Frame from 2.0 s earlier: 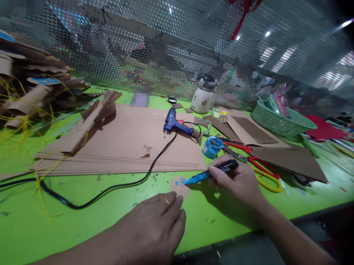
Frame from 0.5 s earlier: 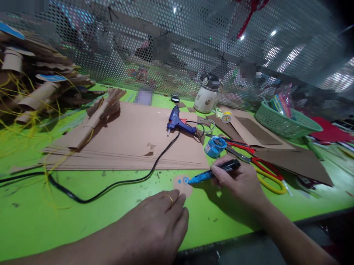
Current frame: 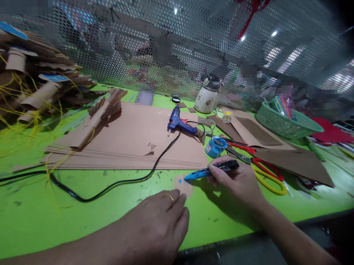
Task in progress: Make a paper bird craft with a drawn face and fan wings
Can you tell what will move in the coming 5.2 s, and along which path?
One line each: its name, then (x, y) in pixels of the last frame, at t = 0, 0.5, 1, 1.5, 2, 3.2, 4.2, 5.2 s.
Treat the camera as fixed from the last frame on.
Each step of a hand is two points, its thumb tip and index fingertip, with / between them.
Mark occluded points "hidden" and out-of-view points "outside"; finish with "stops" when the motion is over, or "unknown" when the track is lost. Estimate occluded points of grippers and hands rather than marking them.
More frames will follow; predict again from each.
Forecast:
black marker pen with blue paint-covered tip: (211, 171) (212, 175) (212, 174) (213, 175) (216, 172) (219, 170) (253, 140) (250, 139)
right hand: (210, 168)/(209, 171) (209, 172)/(210, 175) (209, 172)/(210, 174) (210, 171)/(211, 174) (214, 169)/(214, 171) (217, 166)/(217, 170) (255, 132)/(254, 137) (257, 130)/(255, 137)

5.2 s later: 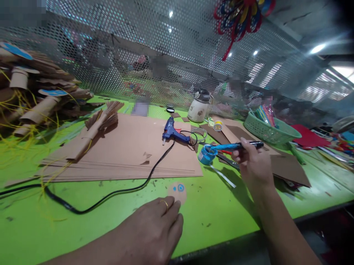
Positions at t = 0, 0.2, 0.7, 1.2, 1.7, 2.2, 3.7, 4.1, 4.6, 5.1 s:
black marker pen with blue paint-covered tip: (236, 146) (233, 152) (239, 147) (230, 145) (233, 151) (201, 177) (196, 178) stops
right hand: (241, 139)/(240, 145) (238, 144)/(237, 150) (240, 141)/(239, 144) (229, 139)/(229, 143) (238, 143)/(237, 148) (201, 175)/(200, 176) (197, 175)/(196, 178) stops

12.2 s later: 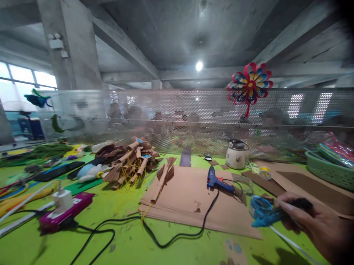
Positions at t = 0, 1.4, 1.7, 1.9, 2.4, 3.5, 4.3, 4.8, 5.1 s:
black marker pen with blue paint-covered tip: hidden (263, 233) (266, 235) (265, 230) (255, 231) (253, 232) (255, 232) (255, 235) (254, 235)

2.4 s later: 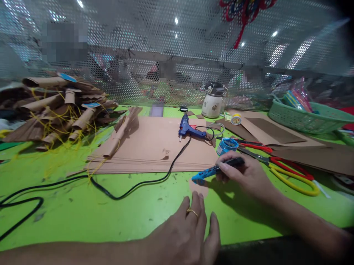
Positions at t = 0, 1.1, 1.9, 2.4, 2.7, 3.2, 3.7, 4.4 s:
left hand: (208, 237)/(216, 218) (207, 229)/(215, 216) (206, 233)/(214, 218) stops

